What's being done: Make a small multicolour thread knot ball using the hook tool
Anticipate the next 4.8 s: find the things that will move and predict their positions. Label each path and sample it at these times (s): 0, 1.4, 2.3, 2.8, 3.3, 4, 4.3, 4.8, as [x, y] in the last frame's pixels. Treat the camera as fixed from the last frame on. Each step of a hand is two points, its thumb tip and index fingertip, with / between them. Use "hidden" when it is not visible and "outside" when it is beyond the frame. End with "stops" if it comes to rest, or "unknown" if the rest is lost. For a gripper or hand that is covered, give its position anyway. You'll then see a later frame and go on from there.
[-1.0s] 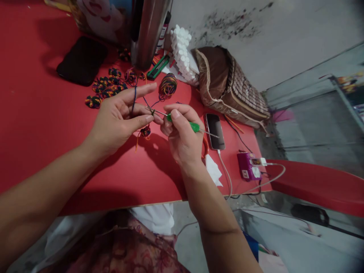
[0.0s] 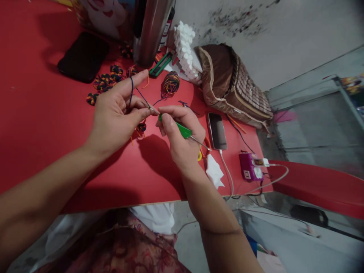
green-handled crochet hook: [176, 127] [175, 129] [187, 129] [183, 122] [182, 122] [175, 132] [177, 132] [178, 133]
small multicolour thread knot ball: [141, 127] [137, 127] [132, 132] [143, 127] [141, 127] [136, 128] [137, 130] [133, 128]
left hand: [165, 112]/[150, 71] [153, 111]/[151, 75] [144, 115]/[158, 90] [160, 112]/[156, 82] [159, 108]/[157, 76] [153, 112]/[154, 79] [148, 111]/[153, 80] [137, 109]/[152, 82]
right hand: [163, 113]/[160, 111] [164, 123]/[158, 110] [178, 120]/[167, 117] [177, 112]/[168, 109] [174, 112]/[164, 107] [165, 125]/[156, 112] [167, 125]/[158, 114] [169, 123]/[160, 115]

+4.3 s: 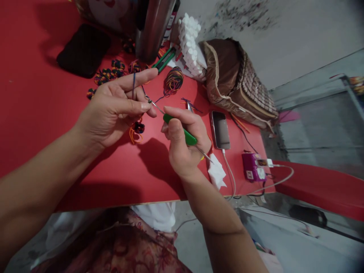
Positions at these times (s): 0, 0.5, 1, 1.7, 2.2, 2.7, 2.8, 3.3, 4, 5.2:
green-handled crochet hook: [181, 130] [183, 131] [186, 131] [189, 125] [177, 128] [176, 128] [176, 132] [175, 132] [183, 134] [186, 122]
small multicolour thread knot ball: [139, 127] [135, 126] [135, 132] [145, 118] [143, 127] [141, 128] [146, 132] [145, 130] [137, 135] [143, 132]
left hand: [151, 107]/[156, 75] [139, 105]/[155, 76] unknown
right hand: [171, 122]/[161, 110] [173, 121]/[163, 111] [177, 121]/[165, 116] [181, 113]/[172, 109] [168, 116]/[160, 109] [166, 119]/[158, 109] [165, 121]/[159, 109] [166, 123]/[159, 108] [175, 124]/[162, 115] [182, 107]/[172, 108]

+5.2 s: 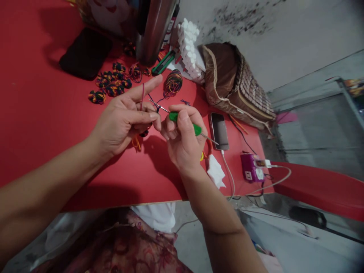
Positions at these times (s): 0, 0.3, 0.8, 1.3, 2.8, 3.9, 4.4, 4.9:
green-handled crochet hook: [185, 124] [187, 126] [182, 119] [181, 121] [188, 103] [198, 102] [196, 101] [219, 105]
small multicolour thread knot ball: [144, 133] [147, 131] [147, 134] [145, 131] [155, 130] [177, 127] [171, 123] [162, 122]
left hand: [162, 116]/[163, 77] [170, 117]/[153, 55] unknown
right hand: [181, 109]/[172, 110] [177, 112]/[172, 112] [178, 105]/[168, 108] [165, 113]/[165, 107] [190, 98]/[189, 96] [198, 98]/[201, 94] [199, 94]/[197, 93] [206, 83]/[206, 80]

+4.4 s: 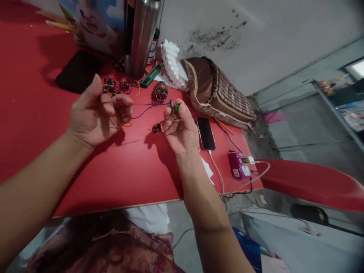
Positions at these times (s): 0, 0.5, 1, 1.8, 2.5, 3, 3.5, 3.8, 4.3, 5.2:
green-handled crochet hook: [177, 108] [187, 112] [182, 119] [185, 117] [178, 119] [176, 117] [179, 117] [180, 117] [180, 117] [178, 118]
small multicolour thread knot ball: [157, 128] [144, 127] [141, 126] [140, 130] [136, 134] [141, 138] [144, 141] [143, 142] [145, 145] [146, 145]
left hand: [117, 82]/[118, 108] [145, 118]/[142, 116] [156, 133]/[147, 120] [146, 124]/[149, 130] [148, 124]/[139, 142] [149, 136]/[149, 148] [152, 137]/[154, 145] [152, 138]/[158, 138] [151, 145]/[160, 143] [158, 137]/[156, 144]
right hand: [178, 103]/[177, 102] [174, 96]/[174, 93] [172, 101]/[174, 99] [176, 104]/[176, 103] [172, 111]/[170, 111] [173, 110]/[172, 109] [175, 109]/[174, 108] [176, 109]/[175, 109] [175, 108]/[176, 108] [169, 109]/[170, 110]

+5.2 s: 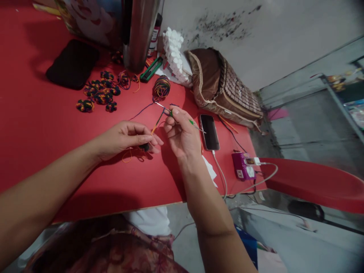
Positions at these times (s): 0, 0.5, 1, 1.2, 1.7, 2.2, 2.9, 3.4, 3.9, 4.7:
green-handled crochet hook: [180, 117] [180, 116] [178, 116] [179, 116] [175, 127] [158, 145] [175, 116] [183, 110] [178, 110] [176, 120]
small multicolour thread knot ball: [146, 146] [152, 133] [156, 122] [156, 123] [144, 122] [128, 121] [130, 118] [140, 130] [142, 129] [143, 124]
left hand: [158, 138]/[156, 146] [159, 136]/[154, 135] unknown
right hand: [172, 107]/[172, 108] [173, 105]/[174, 107] [170, 106]/[172, 107] [172, 106]/[173, 107] [162, 117]/[160, 116] [138, 150]/[136, 146] [176, 112]/[175, 109] [185, 109]/[186, 106] [181, 106]/[180, 105] [169, 109]/[169, 108]

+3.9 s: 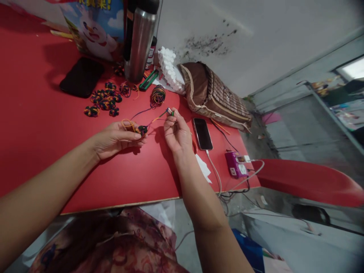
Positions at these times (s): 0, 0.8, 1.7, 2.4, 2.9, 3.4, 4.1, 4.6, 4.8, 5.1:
green-handled crochet hook: [173, 114] [172, 122] [162, 130] [165, 130] [164, 132] [162, 133] [168, 128] [180, 123] [184, 121] [183, 121]
small multicolour thread knot ball: [142, 130] [143, 125] [143, 124] [143, 125] [141, 127] [140, 127] [142, 127] [144, 130] [144, 130] [151, 131]
left hand: [142, 138]/[139, 131] [143, 129]/[138, 125] [141, 127]/[139, 123] [144, 129]/[142, 121] [144, 131]/[144, 124] [145, 133]/[143, 127] [141, 128]/[142, 128] [145, 129]/[141, 133] [145, 129]/[140, 131] [142, 128]/[142, 125]
right hand: [175, 110]/[175, 110] [164, 112]/[165, 112] [147, 127]/[148, 120] [148, 126]/[152, 121] [146, 129]/[150, 123] [143, 130]/[148, 124] [153, 122]/[156, 119] [171, 118]/[175, 114] [177, 117]/[182, 112] [178, 118]/[183, 113]

